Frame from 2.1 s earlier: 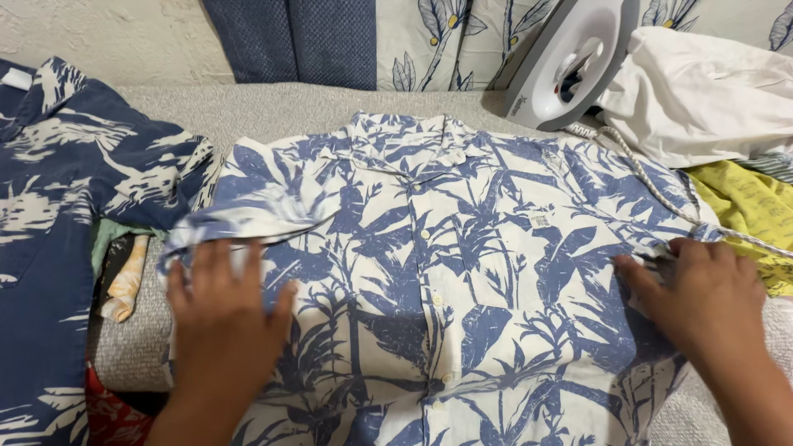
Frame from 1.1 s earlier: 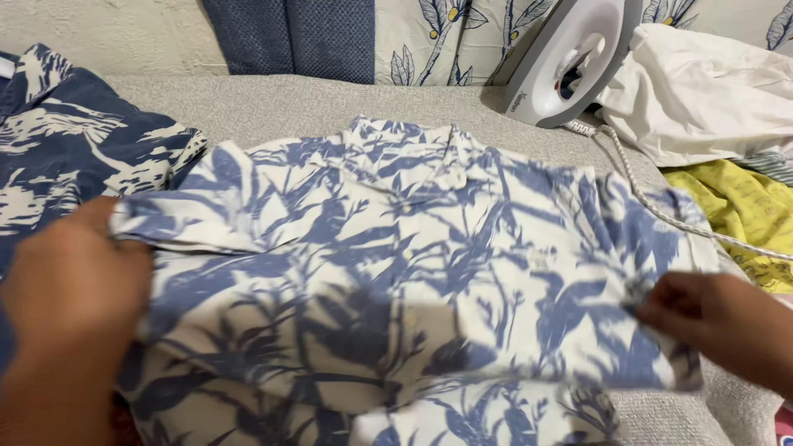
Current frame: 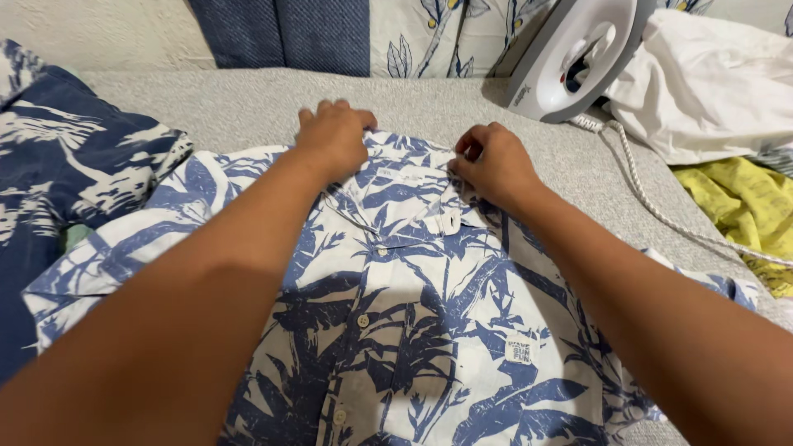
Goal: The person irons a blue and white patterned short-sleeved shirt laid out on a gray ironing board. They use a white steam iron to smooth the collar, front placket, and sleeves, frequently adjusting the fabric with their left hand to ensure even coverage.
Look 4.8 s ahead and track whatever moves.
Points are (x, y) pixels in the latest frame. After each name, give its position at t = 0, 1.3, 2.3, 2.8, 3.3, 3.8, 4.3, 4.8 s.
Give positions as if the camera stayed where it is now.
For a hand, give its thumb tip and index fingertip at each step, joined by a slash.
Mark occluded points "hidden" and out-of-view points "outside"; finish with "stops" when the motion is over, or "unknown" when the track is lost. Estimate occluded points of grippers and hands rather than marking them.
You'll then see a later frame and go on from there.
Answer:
left hand: (354, 149)/(373, 133) (374, 128)/(352, 137) (360, 154)/(352, 145) (424, 204)/(415, 177) (490, 272)/(459, 214) (491, 267)/(462, 209) (533, 240)/(504, 186) (569, 280)/(535, 216)
right hand: (453, 168)/(463, 155) (462, 157)/(475, 147) (394, 192)/(397, 150) (447, 154)/(442, 122) (466, 184)/(462, 150) (580, 239)/(616, 241) (624, 281)/(657, 261) (663, 175)/(678, 173)

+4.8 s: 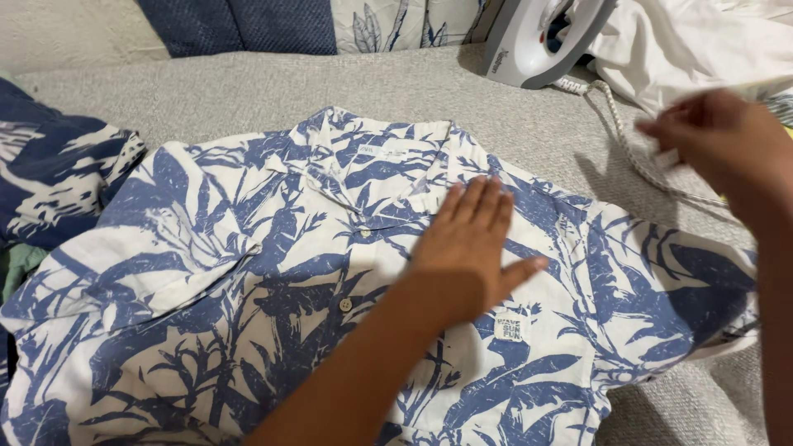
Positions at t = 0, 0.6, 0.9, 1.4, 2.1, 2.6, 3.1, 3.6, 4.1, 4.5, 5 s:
white shirt with blue leaf print: (354, 287) (354, 287) (354, 287) (354, 287) (329, 313) (325, 309) (323, 309) (313, 313) stops
white and gray steam iron: (548, 35) (554, 39) (577, 37) (532, 171) (473, 180) (452, 181) (494, 223) (447, 180) (480, 222) (437, 187) (457, 201)
left hand: (546, 256)/(512, 191) (459, 215)/(445, 187) (438, 238)/(429, 197) (379, 231)/(377, 218) (355, 240)/(349, 228) (358, 237)/(343, 230) (360, 239)/(355, 226) (357, 237)/(355, 233) (337, 225)/(335, 225) (325, 218)/(323, 217) (318, 217)/(319, 217)
right hand: (646, 138)/(663, 135) (577, 31)/(584, 20) outside (524, 135)/(542, 117) (439, 155)/(470, 145) (427, 152)/(460, 133) (468, 195)/(501, 178) (424, 157)/(451, 132) (456, 196)/(489, 181) (415, 163)/(448, 141) (437, 176)/(465, 160)

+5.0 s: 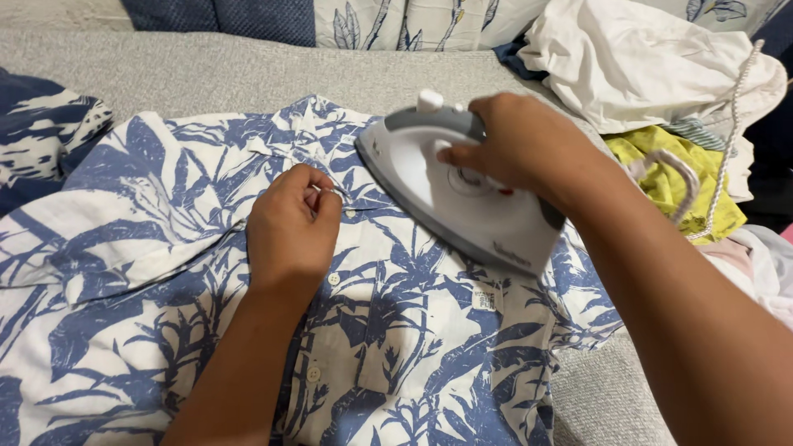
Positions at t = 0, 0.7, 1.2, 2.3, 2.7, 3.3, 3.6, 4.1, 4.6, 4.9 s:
white shirt with blue leaf print: (325, 280) (328, 279) (325, 277) (334, 279) stops
white and gray steam iron: (465, 183) (483, 197) (467, 175) (484, 160) (478, 122) (483, 135) (476, 144) (455, 125) (432, 119) (437, 132)
left hand: (329, 194)/(328, 194) (330, 193)/(329, 194) (327, 195)/(326, 196) (363, 212)/(365, 206) (356, 210)/(357, 209) (359, 211)/(357, 210) (350, 203)/(350, 193) (311, 107)/(313, 97) (303, 97)/(300, 101) (290, 125)/(280, 110)
right hand: (445, 160)/(469, 148) (461, 175)/(488, 165) (448, 151)/(473, 140) (473, 136)/(509, 118) (457, 97)/(487, 87) (465, 111)/(498, 100) (456, 126)/(482, 107) (437, 109)/(457, 84) (412, 105)/(431, 83) (416, 116)/(434, 91)

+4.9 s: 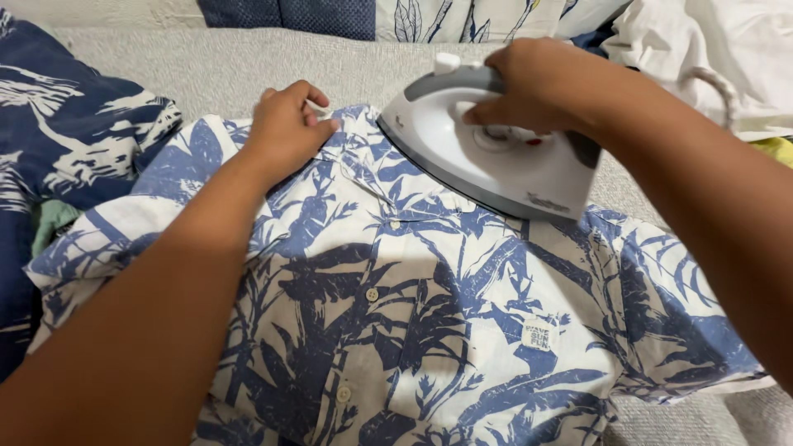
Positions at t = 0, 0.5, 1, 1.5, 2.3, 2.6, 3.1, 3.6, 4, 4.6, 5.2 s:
white shirt with blue leaf print: (372, 291) (368, 285) (362, 293) (371, 303) (376, 303) (375, 302) (376, 302) (378, 300) (378, 301) (381, 306) (373, 307)
white and gray steam iron: (493, 140) (481, 132) (474, 131) (519, 166) (517, 189) (510, 192) (520, 212) (522, 211) (513, 156) (516, 133) (516, 145)
left hand: (332, 125)/(322, 108) (273, 118)/(258, 100) (393, 191)/(383, 158) (390, 252)/(397, 240) (389, 253)/(396, 236) (389, 251)/(391, 241) (386, 252)/(389, 245) (387, 250)/(389, 237) (377, 252)/(406, 225) (369, 257)/(410, 236) (368, 250)/(405, 236)
right hand: (471, 122)/(493, 92) (460, 112)/(486, 73) (453, 106)/(485, 73) (497, 150)/(522, 127) (497, 173)/(512, 138) (494, 175)/(516, 140) (505, 194)/(516, 154) (512, 196)/(527, 159) (505, 139)/(524, 110) (507, 120)/(522, 96) (507, 130)/(521, 94)

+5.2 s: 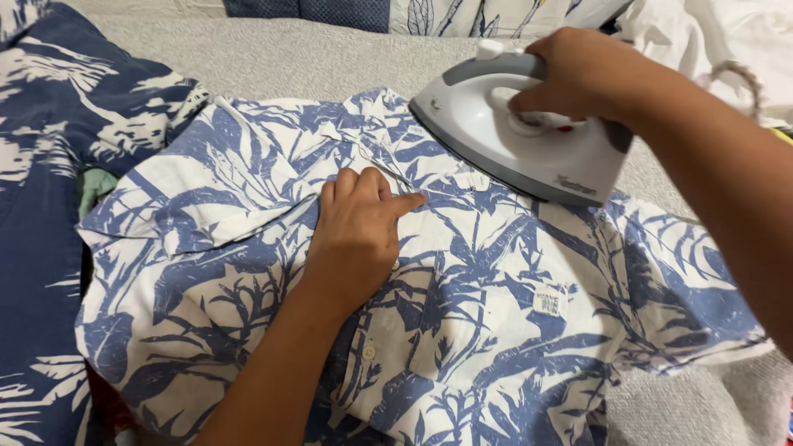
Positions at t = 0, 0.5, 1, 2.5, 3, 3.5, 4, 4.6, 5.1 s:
white and gray steam iron: (527, 128) (517, 142) (501, 122) (496, 130) (451, 126) (431, 131) (416, 129) (412, 119) (437, 112)
left hand: (390, 212)/(422, 201) (386, 214)/(413, 194) (386, 179)/(385, 150) (325, 96)/(330, 90) (353, 172)/(362, 168) (292, 165)/(293, 144) (285, 165)/(290, 148) (282, 165)/(288, 149) (284, 161)/(294, 140)
right hand: (518, 112)/(532, 81) (510, 126)/(521, 98) (500, 104)/(517, 75) (478, 116)/(503, 88) (422, 112)/(443, 76) (409, 119)/(429, 93) (399, 115)/(416, 87) (411, 91)/(426, 67) (432, 82)/(455, 81)

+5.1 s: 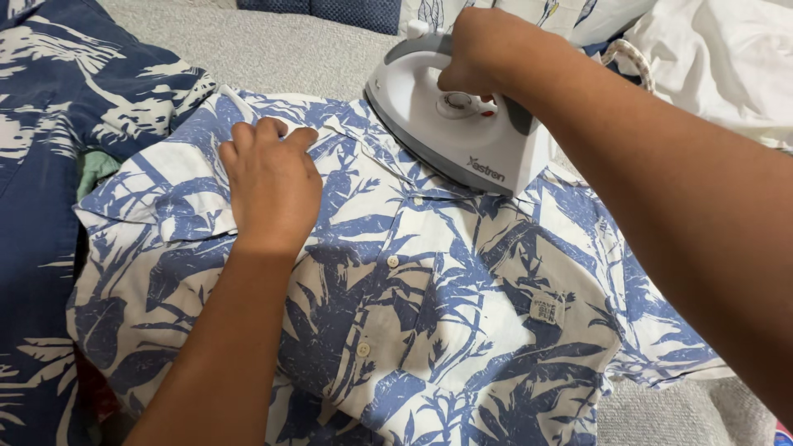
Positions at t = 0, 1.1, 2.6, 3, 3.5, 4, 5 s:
white and gray steam iron: (458, 114) (603, 194) (569, 170) (563, 171) (537, 156) (552, 198) (560, 175)
left hand: (302, 155)/(312, 134) (438, 220)/(465, 201) (460, 201)/(446, 209) (456, 192)/(443, 204) (456, 179)/(442, 195) (455, 181)/(440, 191) (449, 183)/(436, 194)
right hand: (456, 83)/(478, 84) (595, 172)/(628, 154) (567, 147)/(588, 116) (555, 155)/(570, 128) (542, 132)/(562, 103) (555, 170)/(570, 150) (565, 153)/(580, 126)

